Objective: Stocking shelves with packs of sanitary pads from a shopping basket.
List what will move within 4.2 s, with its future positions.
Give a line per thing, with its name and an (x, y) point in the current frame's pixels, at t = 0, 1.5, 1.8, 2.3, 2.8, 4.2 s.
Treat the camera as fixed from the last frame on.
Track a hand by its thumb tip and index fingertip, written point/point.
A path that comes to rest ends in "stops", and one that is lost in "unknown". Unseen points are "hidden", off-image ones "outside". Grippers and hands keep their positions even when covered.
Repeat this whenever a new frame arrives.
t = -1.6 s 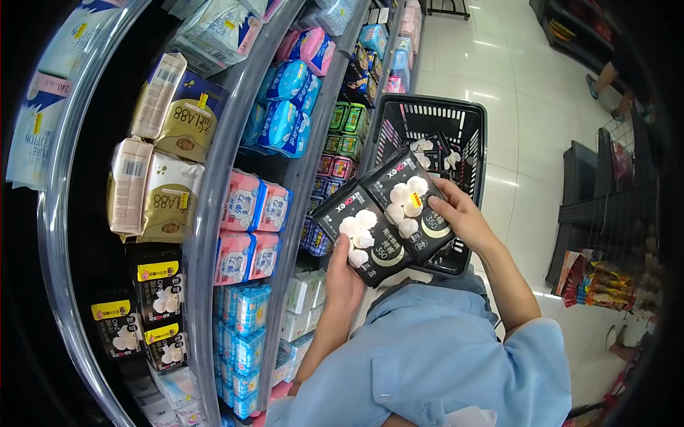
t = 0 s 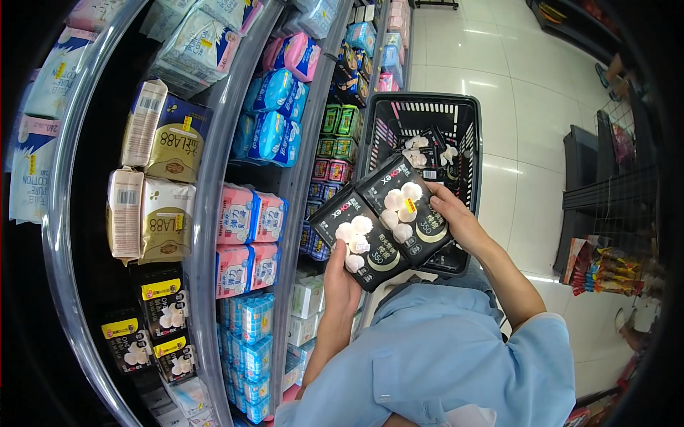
black Kotex pad pack with yellow sticker: (406, 210) (215, 136) hidden (69, 304) (76, 297) (87, 406)
black Kotex pad pack: hidden (272, 280) (241, 384) (242, 398) (226, 402) hidden
right hand: (433, 199)/(417, 188) (271, 229)/(219, 113) unknown

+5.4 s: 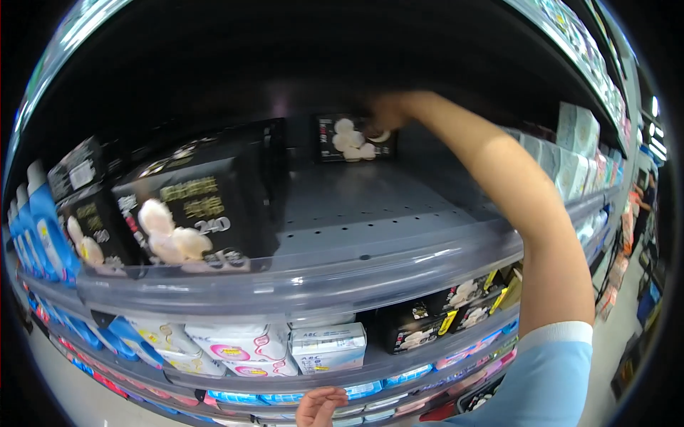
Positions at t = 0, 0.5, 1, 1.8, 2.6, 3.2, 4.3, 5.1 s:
black Kotex pad pack: (355, 139) (395, 152) (395, 152) (395, 152) (395, 152) (395, 152) hidden hidden
pair of black Kotex pad packs: hidden hidden (485, 404) (479, 411) (479, 404) (541, 361) (357, 143) (353, 144)
left hand: (331, 400)/(332, 388) (413, 403)/(414, 399) (465, 422)/(470, 415) outside/(460, 424) outside/(453, 424) (519, 395)/(508, 328) (432, 281)/(442, 217) (422, 294)/(444, 230)

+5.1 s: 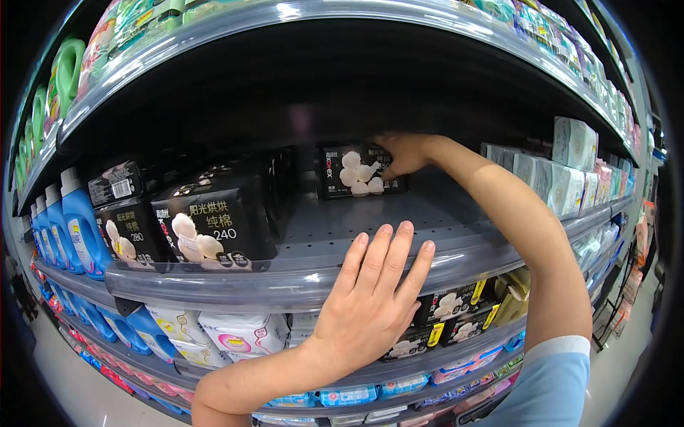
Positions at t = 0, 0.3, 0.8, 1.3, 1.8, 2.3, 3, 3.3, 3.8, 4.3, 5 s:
pair of black Kotex pad packs: hidden hidden hidden outside outside outside (512, 412) (529, 385) (484, 173) (364, 179) (364, 177)
left hand: (410, 307)/(426, 250) (408, 307)/(426, 252) (390, 296)/(414, 240) (443, 398)/(458, 376) (434, 423)/(442, 406) (434, 426)/(443, 411) (466, 420)/(474, 387) (514, 410)/(517, 356) (498, 200)/(455, 154) (349, 175)/(322, 151) (330, 192)/(295, 139)
right hand: (385, 179)/(374, 138) (386, 176)/(373, 138) (560, 283)/(562, 258) outside outside outside (525, 424)/(533, 415) (548, 405)/(561, 377) (541, 205)/(514, 138) (409, 179)/(402, 134) (394, 185)/(398, 138)

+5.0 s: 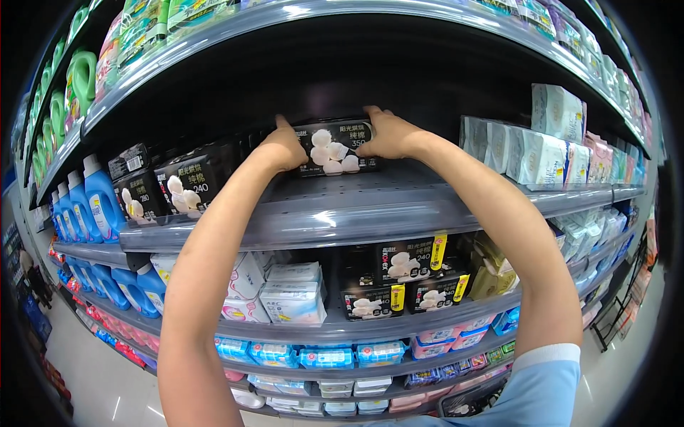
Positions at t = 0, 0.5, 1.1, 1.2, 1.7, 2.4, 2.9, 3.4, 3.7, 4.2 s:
pair of black Kotex pad packs: (336, 147) (350, 148) stops
black Kotex pad pack with yellow sticker: hidden hidden outside outside outside (431, 403) (422, 404) (424, 399) (424, 399) (420, 379)
black Kotex pad pack: hidden hidden hidden hidden hidden outside outside (496, 407) (497, 392) (441, 400)
left hand: (304, 161)/(276, 118) (315, 137)/(301, 86) (405, 406)/(412, 391) (408, 422)/(417, 409) outside/(420, 415) (418, 406)/(422, 398) (409, 405)/(413, 398) (417, 395)/(420, 388) (417, 390)/(419, 380) (412, 390)/(417, 383)
right hand: (361, 154)/(370, 112) (440, 140)/(443, 97) outside outside outside outside/(501, 414) outside (501, 408)/(503, 405) (502, 398)/(506, 389) (453, 418)/(444, 412)

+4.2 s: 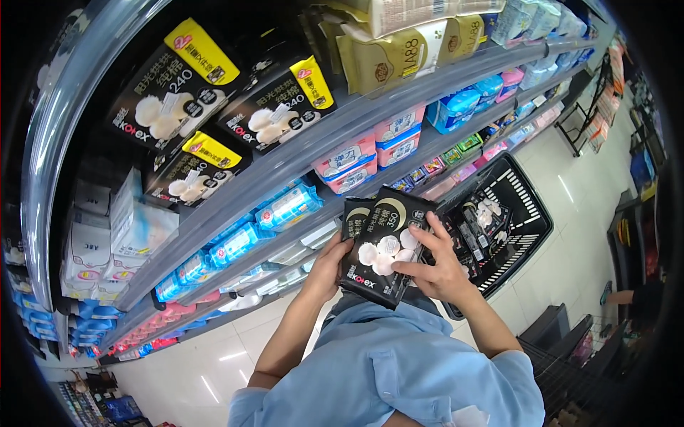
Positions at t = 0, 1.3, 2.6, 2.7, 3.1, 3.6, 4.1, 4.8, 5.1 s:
black Kotex pad pack: (389, 248) hidden (67, 61) (63, 68) (70, 61) hidden hidden hidden hidden

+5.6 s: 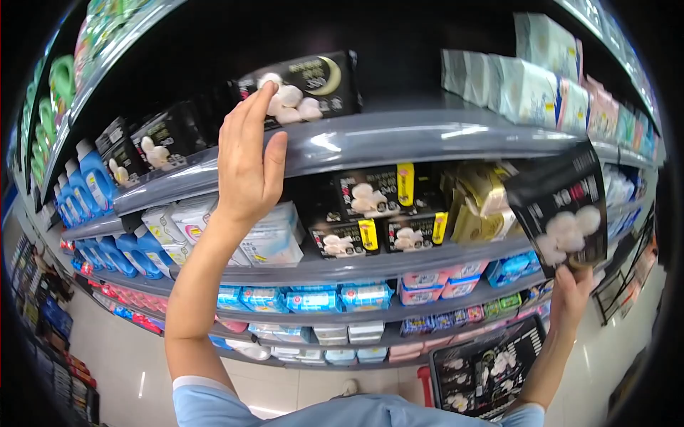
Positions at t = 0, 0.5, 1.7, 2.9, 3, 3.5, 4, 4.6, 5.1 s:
black Kotex pad pack: (561, 213) (329, 75) (324, 91) (324, 93) (324, 93) (324, 93) hidden hidden hidden
left hand: (284, 128)/(275, 87) (223, 100)/(211, 73) (226, 120)/(228, 86) (273, 342)/(297, 329) (280, 344)/(305, 328) (307, 332)/(326, 318) (371, 310)/(389, 302) (376, 343)/(388, 334) (378, 360)/(391, 351)
right hand: (562, 271)/(570, 244) (365, 92)/(368, 75) (348, 19)/(373, 10) (231, 87)/(252, 75) (219, 75)/(239, 58) (406, 202)/(391, 164) (419, 345)/(422, 339) (468, 400)/(475, 405) (481, 381)/(475, 387)

